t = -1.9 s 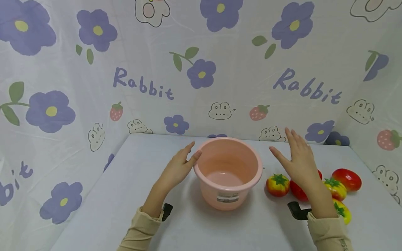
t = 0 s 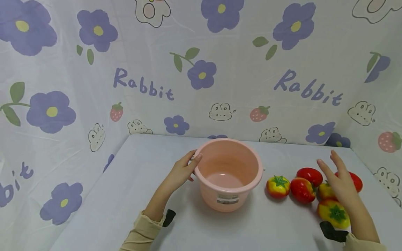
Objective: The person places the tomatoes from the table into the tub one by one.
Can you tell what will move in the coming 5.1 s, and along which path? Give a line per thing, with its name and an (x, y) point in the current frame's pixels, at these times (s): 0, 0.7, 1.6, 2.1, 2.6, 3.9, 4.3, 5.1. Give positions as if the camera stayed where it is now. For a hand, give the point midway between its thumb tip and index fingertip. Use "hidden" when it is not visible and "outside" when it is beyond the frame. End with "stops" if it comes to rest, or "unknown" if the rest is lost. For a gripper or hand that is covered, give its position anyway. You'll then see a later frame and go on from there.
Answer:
yellow-topped red tomato: (327, 191) (327, 191) (327, 191) (327, 191) (333, 192) (336, 189) (341, 185) (332, 167)
left hand: (205, 151) (205, 151) (205, 151) (205, 151) (205, 151) (197, 148) (198, 149) (200, 151)
right hand: (318, 154) (334, 161) (342, 177) (338, 179) (336, 178) (338, 177) (342, 173) (333, 157)

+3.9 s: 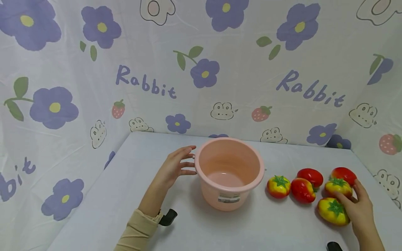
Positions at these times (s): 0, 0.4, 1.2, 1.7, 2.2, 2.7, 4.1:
yellow-topped red tomato: (339, 189) (344, 185) (336, 166) (323, 154) (308, 143) (291, 133) (246, 118)
right hand: (338, 178) (343, 174) (334, 158) (323, 146) (309, 137) (293, 128) (248, 113)

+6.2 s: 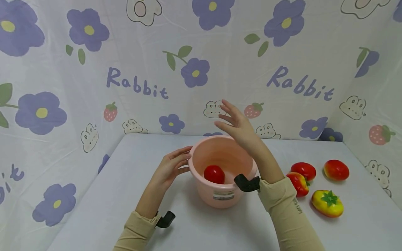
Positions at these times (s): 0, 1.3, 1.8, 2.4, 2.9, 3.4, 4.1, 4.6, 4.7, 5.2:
mostly yellow tomato: (327, 204) (327, 204) (327, 204) (327, 204) (327, 204) (327, 204) (320, 201) (318, 197) (318, 195) (319, 186)
right hand: (221, 113) (262, 119) (273, 124) (287, 134) (299, 147) (313, 161) (319, 177) (317, 173) (317, 171) (320, 164)

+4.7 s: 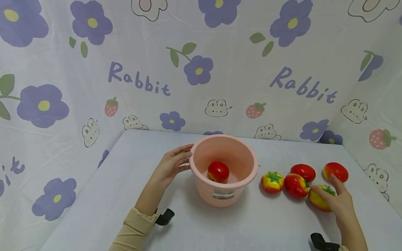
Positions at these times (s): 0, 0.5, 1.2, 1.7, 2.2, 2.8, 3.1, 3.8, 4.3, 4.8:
mostly yellow tomato: (323, 198) (325, 189) (317, 168) (302, 150) (284, 135) (261, 129) (252, 127) (235, 126) (220, 129) (212, 132)
right hand: (316, 173) (320, 166) (311, 145) (296, 129) (279, 116) (256, 110) (247, 108) (231, 108) (218, 110) (210, 114)

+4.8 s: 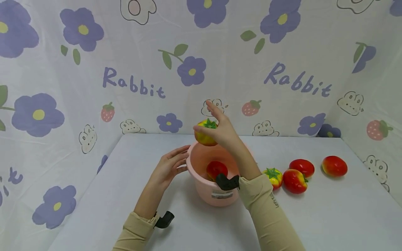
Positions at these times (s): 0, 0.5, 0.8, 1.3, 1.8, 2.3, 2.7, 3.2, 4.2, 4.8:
mostly yellow tomato: (207, 132) (214, 150) (218, 161) (226, 180) stops

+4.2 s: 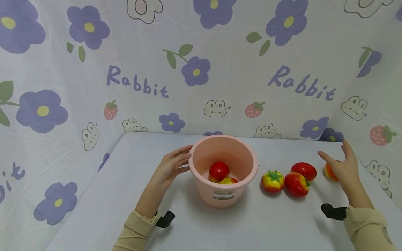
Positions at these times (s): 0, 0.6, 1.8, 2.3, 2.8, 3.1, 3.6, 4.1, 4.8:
red tomato: (332, 171) (332, 171) (336, 169) (329, 156) (315, 140) (307, 132) (292, 123) (277, 115) (252, 105)
right hand: (325, 144) (333, 158) (332, 161) (326, 150) (313, 134) (304, 126) (290, 118) (276, 111) (253, 103)

